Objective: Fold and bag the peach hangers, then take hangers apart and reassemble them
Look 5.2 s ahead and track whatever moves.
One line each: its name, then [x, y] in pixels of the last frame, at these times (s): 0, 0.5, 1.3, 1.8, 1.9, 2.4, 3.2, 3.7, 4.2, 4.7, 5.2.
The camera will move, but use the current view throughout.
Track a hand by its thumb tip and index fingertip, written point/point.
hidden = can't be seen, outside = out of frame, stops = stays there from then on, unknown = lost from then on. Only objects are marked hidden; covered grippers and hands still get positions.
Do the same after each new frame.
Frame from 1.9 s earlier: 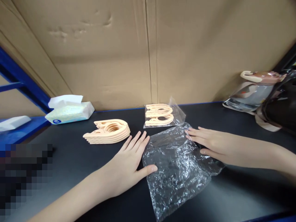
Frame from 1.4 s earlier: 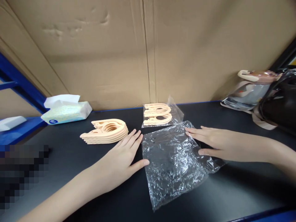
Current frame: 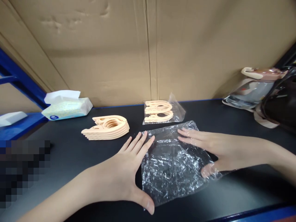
clear plastic bag: [175, 162] [171, 168] [168, 167] [168, 167] [168, 167] [168, 167] [168, 167] [168, 167] [168, 167] [171, 165] [171, 165]
peach folding hanger: [108, 122] [108, 122] [108, 122] [109, 123] [109, 121] [152, 144] [169, 147] [173, 154] [214, 127] [189, 136] [181, 140]
left hand: [151, 216]/[153, 138] [154, 186]/[149, 132] [130, 135]/[125, 106] [116, 129]/[113, 117] [116, 129]/[112, 115] [159, 163]/[152, 126] [165, 170]/[158, 127] [180, 182]/[168, 134] [136, 159]/[149, 126] [136, 160]/[149, 130] [134, 146]/[149, 127]
right hand: [205, 176]/[180, 137] [191, 182]/[168, 142] [203, 163]/[186, 142] [195, 138]/[188, 133] [195, 138]/[188, 132] [185, 147]/[178, 142] [183, 141]/[189, 151] [181, 174]/[171, 133] [214, 135]/[202, 108] [194, 150]/[180, 119] [195, 150]/[180, 119]

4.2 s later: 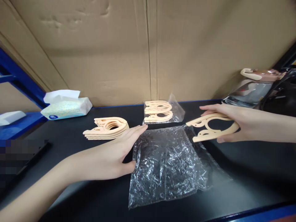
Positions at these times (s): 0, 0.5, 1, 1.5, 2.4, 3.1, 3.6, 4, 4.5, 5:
peach folding hanger: [213, 127] [189, 136] [180, 140] [169, 141] [157, 142] stops
peach folding hanger: [108, 125] [108, 125] [108, 125] [108, 125] [108, 125] [108, 125] [108, 125] [109, 125] [152, 142] [162, 146]
left hand: [135, 159]/[148, 126] [136, 160]/[149, 130] [133, 146]/[149, 127] [132, 137]/[147, 125] [147, 156]/[149, 128] [147, 156]/[151, 129] [113, 141]/[119, 114] [107, 132]/[110, 116] [153, 161]/[149, 128] [162, 169]/[157, 131]
right hand: [214, 135]/[202, 109] [193, 150]/[179, 119] [195, 150]/[180, 119] [186, 145]/[175, 122] [182, 141]/[175, 124] [183, 142]/[173, 126] [187, 130]/[178, 125] [188, 130]/[181, 125] [186, 141]/[177, 129] [182, 150]/[184, 153]

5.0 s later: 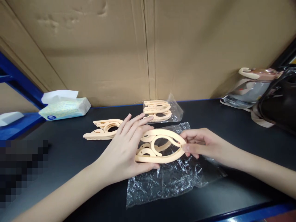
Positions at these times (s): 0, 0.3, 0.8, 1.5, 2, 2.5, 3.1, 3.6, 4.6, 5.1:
peach folding hanger: [158, 146] [158, 146] [158, 146] [158, 146] [153, 142] [154, 143] stops
peach folding hanger: [160, 146] [161, 143] [161, 140] [184, 135] [210, 141] [225, 193] [224, 196] [211, 174] [189, 172] [180, 172]
left hand: [160, 169]/[154, 131] [157, 169]/[153, 130] [154, 156]/[151, 127] [158, 155]/[156, 125] [136, 150]/[139, 151] [139, 150]/[139, 152] [137, 150]/[138, 151] [139, 149]/[139, 150] [140, 150]/[138, 151] [133, 179]/[141, 150]
right hand: [179, 149]/[182, 153] [181, 142]/[182, 148] [181, 141]/[181, 145] [194, 147]/[186, 120] [222, 146]/[201, 120] [206, 143]/[190, 131] [219, 185]/[218, 178] [194, 155]/[204, 157] unknown

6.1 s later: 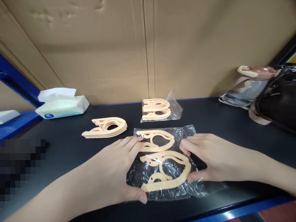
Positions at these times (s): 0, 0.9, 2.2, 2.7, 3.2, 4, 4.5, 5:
clear plastic bag: [164, 162] [164, 162] [168, 152] stops
peach folding hanger: [155, 140] [155, 140] [155, 133] stops
peach folding hanger: [165, 170] [156, 169] [159, 159] stops
peach folding hanger: [106, 125] [106, 125] [106, 125] [106, 125] [107, 125] [166, 159] [167, 148] [166, 148]
left hand: [143, 198]/[145, 144] [140, 188]/[145, 143] [152, 178]/[159, 142] [119, 127]/[118, 114] [109, 135]/[110, 116] [168, 178]/[168, 137] [159, 174]/[159, 127] [156, 162]/[156, 131]
right hand: [188, 179]/[191, 160] [182, 172]/[187, 159] [192, 129]/[178, 124] [188, 127]/[185, 121] [186, 130]/[183, 122] [181, 162]/[190, 165] [182, 148]/[186, 155] [182, 150]/[182, 150]

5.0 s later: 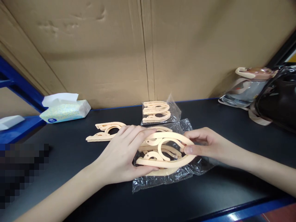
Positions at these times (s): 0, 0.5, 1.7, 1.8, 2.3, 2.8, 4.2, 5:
clear plastic bag: [168, 155] [168, 155] [169, 155] [170, 156] [173, 160] stops
peach folding hanger: [166, 150] [168, 152] [194, 131] [190, 135] [168, 137] [159, 138] [157, 139] [161, 140]
left hand: [156, 164]/[156, 133] [165, 166]/[159, 137] [133, 135]/[144, 132] [134, 135]/[143, 134] [137, 136]/[142, 137] [138, 135]/[142, 135] [129, 138]/[132, 124] [111, 135]/[110, 128]
right hand: [181, 152]/[182, 152] [179, 167]/[168, 139] [202, 140]/[186, 120] [199, 146]/[183, 123] [182, 143]/[174, 119] [174, 143]/[169, 121] [176, 145]/[169, 124] [188, 140]/[173, 126]

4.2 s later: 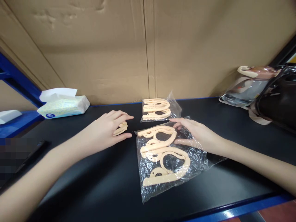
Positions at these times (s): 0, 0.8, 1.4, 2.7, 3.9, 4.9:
peach folding hanger: [118, 128] [109, 126] [159, 142] [171, 151] [202, 148] [183, 163]
left hand: [129, 134]/[132, 121] [110, 132]/[109, 125] [156, 157]/[151, 128] [168, 169]/[165, 132] [140, 174]/[152, 128] [142, 178]/[156, 131]
right hand: [175, 143]/[169, 122] [188, 138]/[173, 124] [183, 145]/[173, 134] [180, 170]/[167, 138] [217, 156]/[187, 130] [206, 166]/[175, 130]

